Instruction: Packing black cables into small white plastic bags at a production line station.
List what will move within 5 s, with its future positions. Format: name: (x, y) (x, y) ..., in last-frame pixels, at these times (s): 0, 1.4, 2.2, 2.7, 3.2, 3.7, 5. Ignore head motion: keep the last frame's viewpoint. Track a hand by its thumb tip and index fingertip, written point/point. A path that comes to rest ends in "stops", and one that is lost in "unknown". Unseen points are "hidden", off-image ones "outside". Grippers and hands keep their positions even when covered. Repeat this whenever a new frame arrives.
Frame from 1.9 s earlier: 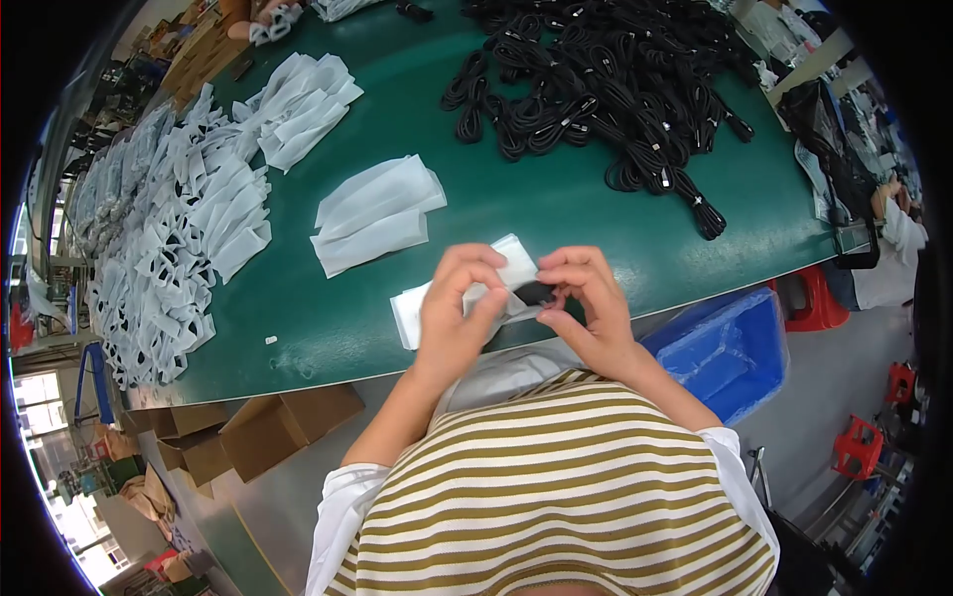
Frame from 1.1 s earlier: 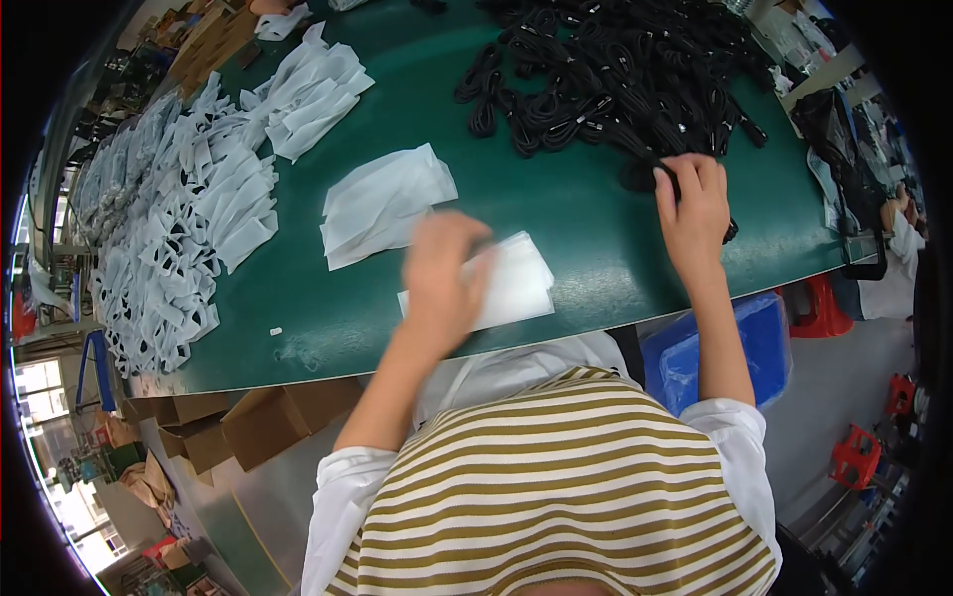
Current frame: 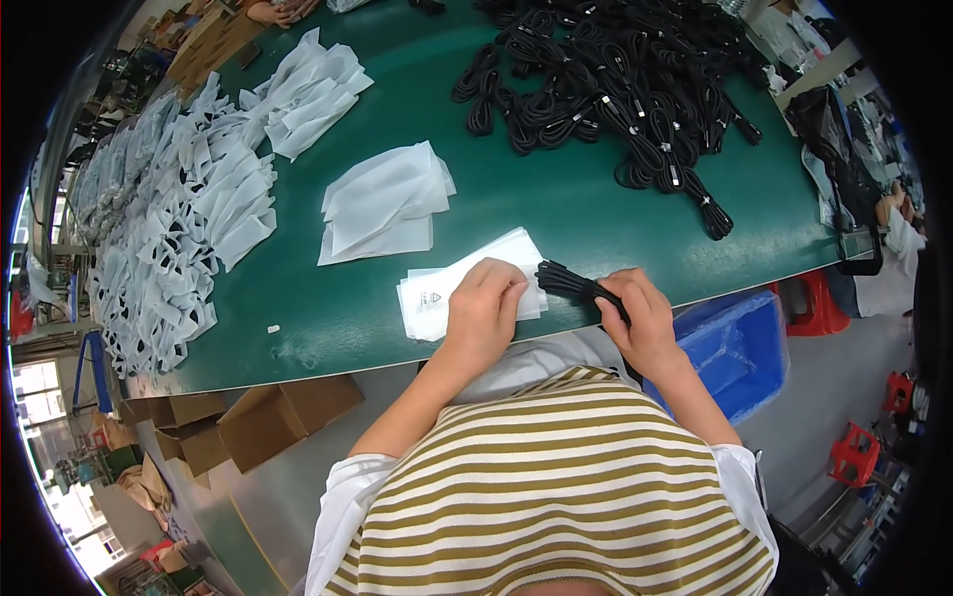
coiled black cable: (581, 288) (513, 274) hidden hidden hidden hidden hidden
small white plastic bag: (454, 295) (502, 267) (501, 239) (408, 207) (348, 147) (344, 154) (344, 154)
coiled black cable: hidden hidden hidden hidden (609, 207) (590, 256) hidden
small white plastic bag: hidden hidden hidden (473, 289) (473, 289) (450, 296) (413, 196)
bunch of white bagged cables: (384, 200) (384, 200) (384, 200) (387, 185) (329, 126) (331, 136) (331, 136)
left hand: (517, 286)/(516, 284) (498, 262)/(498, 269) (478, 243)/(473, 218) (407, 233)/(426, 193) (351, 143)/(356, 105) (531, 292)/(526, 284) (352, 181)/(362, 180)
right hand: (603, 300)/(607, 287) (523, 306)/(527, 246) (533, 218)/(522, 208) (632, 146)/(637, 122) (611, 220)/(612, 196) (594, 265)/(593, 233) (638, 186)/(632, 167)

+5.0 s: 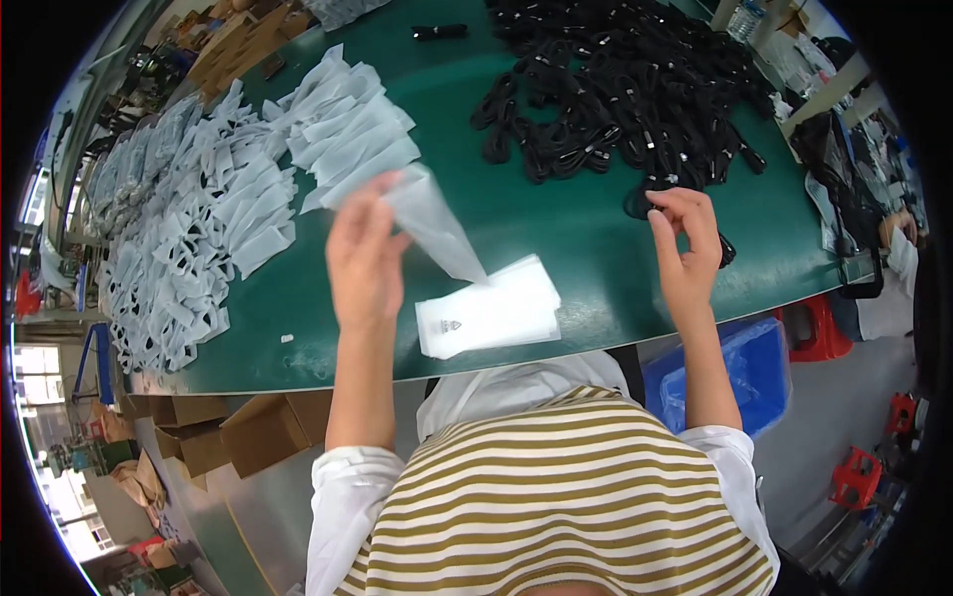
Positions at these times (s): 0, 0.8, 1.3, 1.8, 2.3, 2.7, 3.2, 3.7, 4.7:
small white plastic bag: (432, 223) (374, 227) (367, 205) (367, 205) (367, 205) (367, 205) (367, 205) hidden hidden
coiled black cable: (649, 200) (658, 201) (639, 221) (590, 327) (570, 320) (524, 284) hidden hidden hidden
small white plastic bag: (488, 313) (488, 313) (466, 318) (472, 316) (476, 291) (521, 293) (391, 243) (369, 227) (369, 227)
coiled black cable: hidden hidden (677, 196) (677, 196) (677, 196) (677, 196) (677, 196) (625, 234) (591, 304)
small white plastic bag: hidden hidden hidden hidden hidden hidden (486, 311) (462, 318) (461, 316)
left hand: (372, 204)/(382, 204) (408, 183)/(391, 174) (537, 312)/(533, 308) (536, 313)/(530, 311) (525, 322)/(520, 319) (509, 290)/(504, 292) (365, 211)/(367, 212) (538, 329)/(538, 314) (528, 311)/(526, 308)
right hand: (643, 217)/(638, 199) (636, 197)/(655, 181) (658, 232)/(659, 225) (603, 333)/(600, 316) (574, 323)/(579, 310) (545, 322)/(548, 290) (659, 207)/(670, 187) (648, 252)/(651, 240) (612, 306)/(601, 301)

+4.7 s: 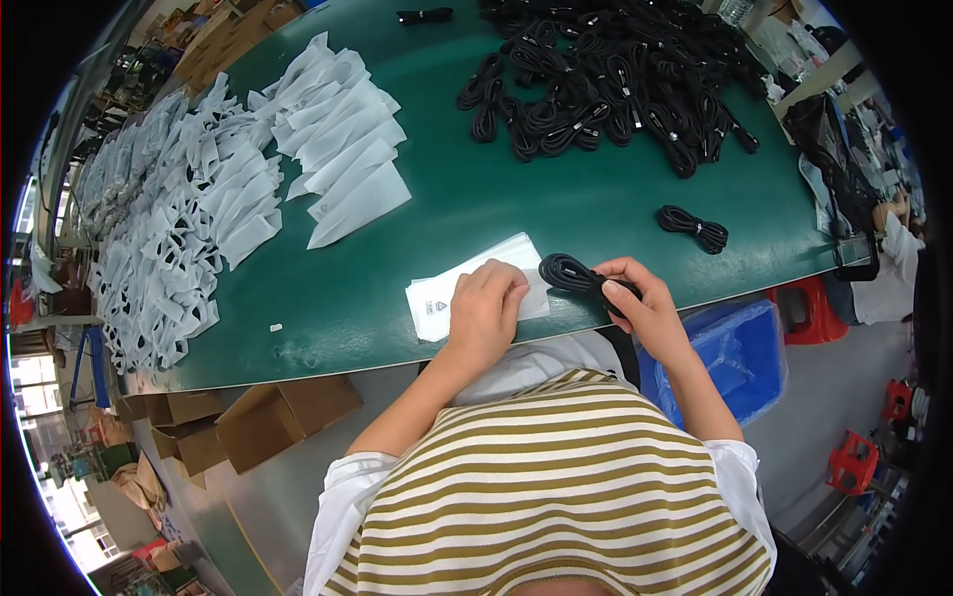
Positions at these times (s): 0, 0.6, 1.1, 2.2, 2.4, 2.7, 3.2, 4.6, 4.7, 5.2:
coiled black cable: (584, 279) (562, 295) (529, 268) hidden hidden hidden hidden hidden hidden hidden
small white plastic bag: (453, 295) (485, 283) (510, 279) (382, 227) (382, 227) (382, 227) (382, 227) hidden hidden hidden
coiled black cable: (692, 228) (692, 228) (692, 228) (582, 274) (570, 287) (570, 305) hidden hidden hidden hidden
small white plastic bag: hidden hidden hidden (452, 295) (452, 296) (499, 262) (492, 264) (379, 227) stops
coiled black cable: hidden hidden hidden hidden hidden hidden hidden (611, 186) (605, 211) (590, 275)
left hand: (521, 289)/(518, 286) (521, 287)/(514, 284) (504, 273)/(496, 273) (529, 291)/(524, 285) (523, 289)/(519, 285) (537, 299)/(534, 297) (480, 228)/(486, 233) (536, 291)/(530, 285) stops
right hand: (605, 282)/(595, 277) (585, 308)/(572, 284) (536, 303)/(544, 256) (590, 286)/(586, 251) (588, 304)/(581, 272) (569, 314)/(560, 291) (510, 292)/(496, 268) (619, 184)/(614, 161) (609, 217)/(603, 189) (599, 291)/(594, 266)

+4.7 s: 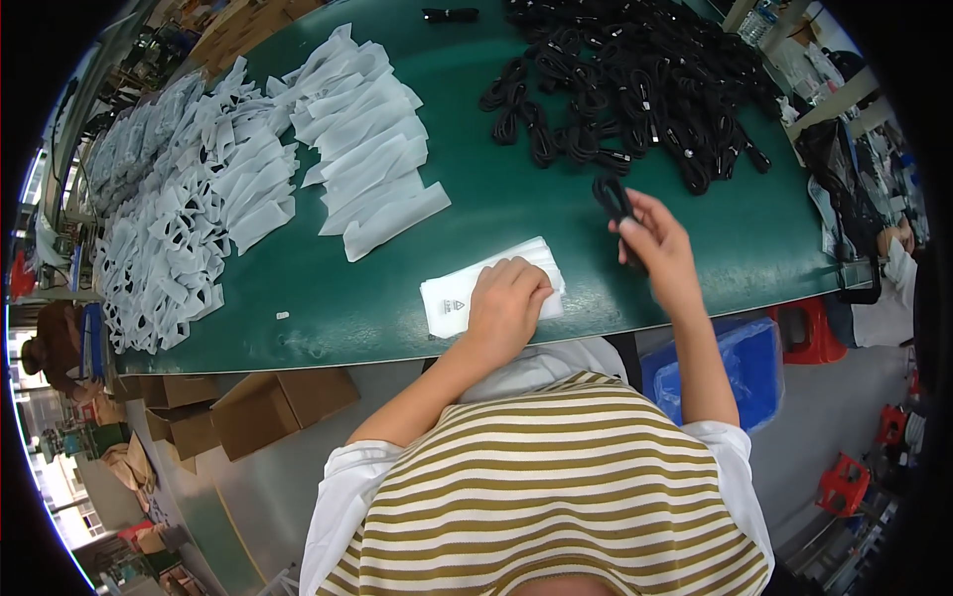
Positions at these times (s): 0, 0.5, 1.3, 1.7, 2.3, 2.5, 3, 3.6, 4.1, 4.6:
coiled black cable: (621, 221) (603, 282) (587, 297) (577, 301) hidden hidden hidden hidden hidden hidden
small white plastic bag: (466, 295) (467, 295) (476, 260) (477, 263) (536, 281) (514, 261) (427, 231) (425, 242) (396, 353) (315, 324)
bunch of white bagged cables: (371, 165) (371, 165) (371, 165) (371, 165) (371, 165) (371, 165) (362, 171) (362, 182) (320, 300) (268, 276)
left hand: (546, 293)/(541, 288) (551, 292)/(548, 288) (541, 289)/(538, 285) (534, 285)/(533, 284) (532, 275)/(526, 266) (511, 263)/(501, 248) (413, 253)/(403, 180) (419, 264)/(386, 188) (371, 364)/(349, 307) (296, 337)/(267, 280)
right hand: (625, 226)/(620, 199) (610, 298)/(608, 273) (586, 321)/(583, 295) (590, 312)/(579, 293) (541, 285)/(546, 268) (527, 265)/(528, 248) (395, 145)/(389, 107) (360, 159)/(359, 125) (326, 287)/(319, 249) (257, 270)/(256, 236)

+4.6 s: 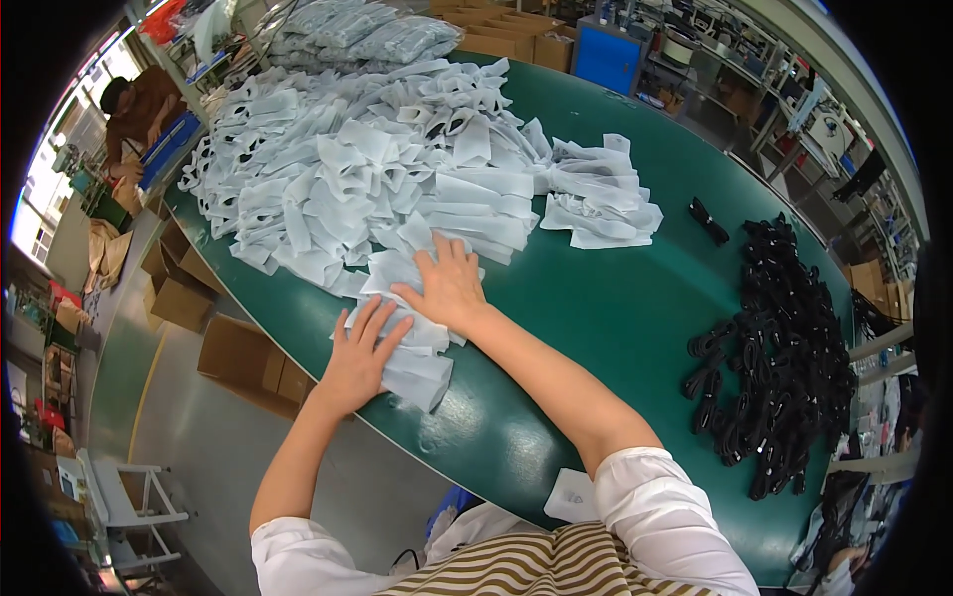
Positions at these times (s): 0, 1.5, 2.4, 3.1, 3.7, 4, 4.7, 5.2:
coiled black cable: (709, 221) (699, 476) (661, 530) hidden hidden hidden hidden hidden
small white plastic bag: (572, 496) (572, 496) (575, 473) (633, 440) (636, 367) stops
coiled black cable: hidden hidden hidden hidden hidden hidden (684, 483) (646, 530)
small white plastic bag: hidden hidden hidden (619, 499) (619, 499) (619, 499) (597, 496) (616, 504)
bunch of white bagged cables: (414, 316) (446, 274) stops
heap of coiled black cables: (774, 355) (774, 355) (774, 355) (774, 355) (770, 367) (766, 397) (765, 440) (765, 440)
left hand: (386, 381)/(411, 320) (593, 493)/(608, 476) (625, 495)/(624, 492) (635, 411)/(636, 411) (619, 368)/(625, 357) (613, 499)/(620, 488) (626, 499)/(627, 495) (628, 506)/(630, 503)
right hand: (399, 292)/(420, 258) (697, 467)/(725, 454) (661, 542)/(673, 528) (653, 494)/(673, 471) (797, 378)/(800, 368) (769, 403)/(787, 391) (693, 499)/(686, 495) (658, 537)/(660, 526)

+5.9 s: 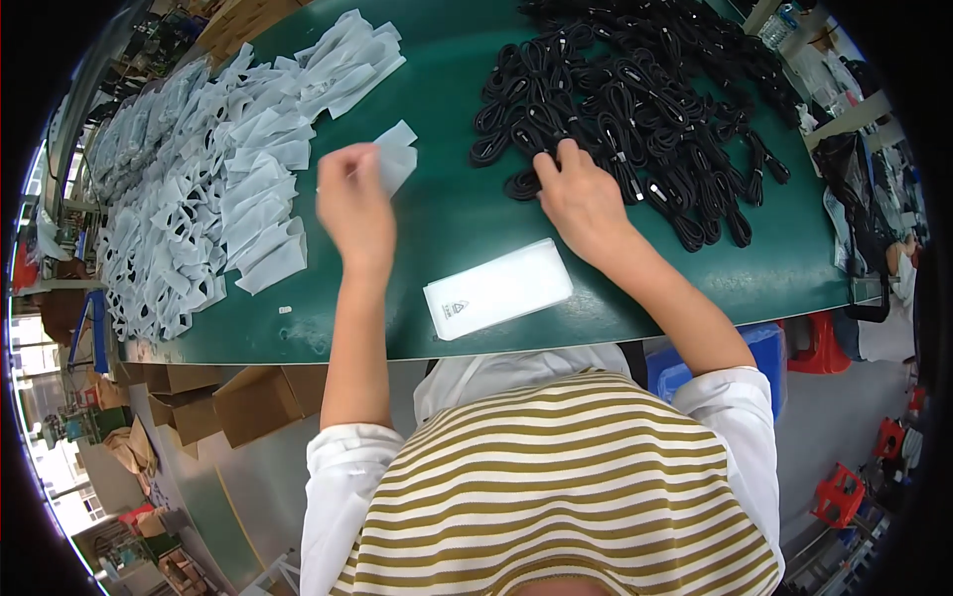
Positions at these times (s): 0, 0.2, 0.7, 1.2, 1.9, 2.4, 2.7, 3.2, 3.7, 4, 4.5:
coiled black cable: (539, 179) (569, 182) (605, 277) (575, 297) hidden hidden hidden hidden hidden hidden hidden
small white plastic bag: (497, 288) (497, 288) (472, 290) (467, 274) (375, 211) (377, 209) (377, 209) (377, 209) (377, 209) (377, 209) hidden
coiled black cable: hidden hidden hidden hidden hidden (608, 264) (608, 261) (600, 275) (593, 284) (528, 257) hidden
small white plastic bag: hidden hidden hidden hidden (497, 288) (470, 293) (470, 293) (468, 291) (484, 262) (518, 274) (387, 203)
left hand: (373, 157)/(363, 152) (507, 244)/(497, 229) (536, 284)/(532, 279) (538, 290)/(535, 288) (409, 185)/(391, 168) (541, 283)/(535, 280) (543, 281)/(537, 279) (542, 280)/(537, 279) (549, 287)/(546, 287) (516, 261)/(512, 259) (394, 182)/(390, 175)
right hand: (545, 187)/(545, 170) (584, 193)/(590, 183) (630, 285)/(631, 280) (572, 305)/(563, 276) (585, 168)/(581, 142) (623, 269)/(617, 260) (622, 279)/(619, 262) (622, 284)/(615, 265) (593, 291)/(589, 263) (539, 278)/(539, 248) (585, 192)/(565, 171)

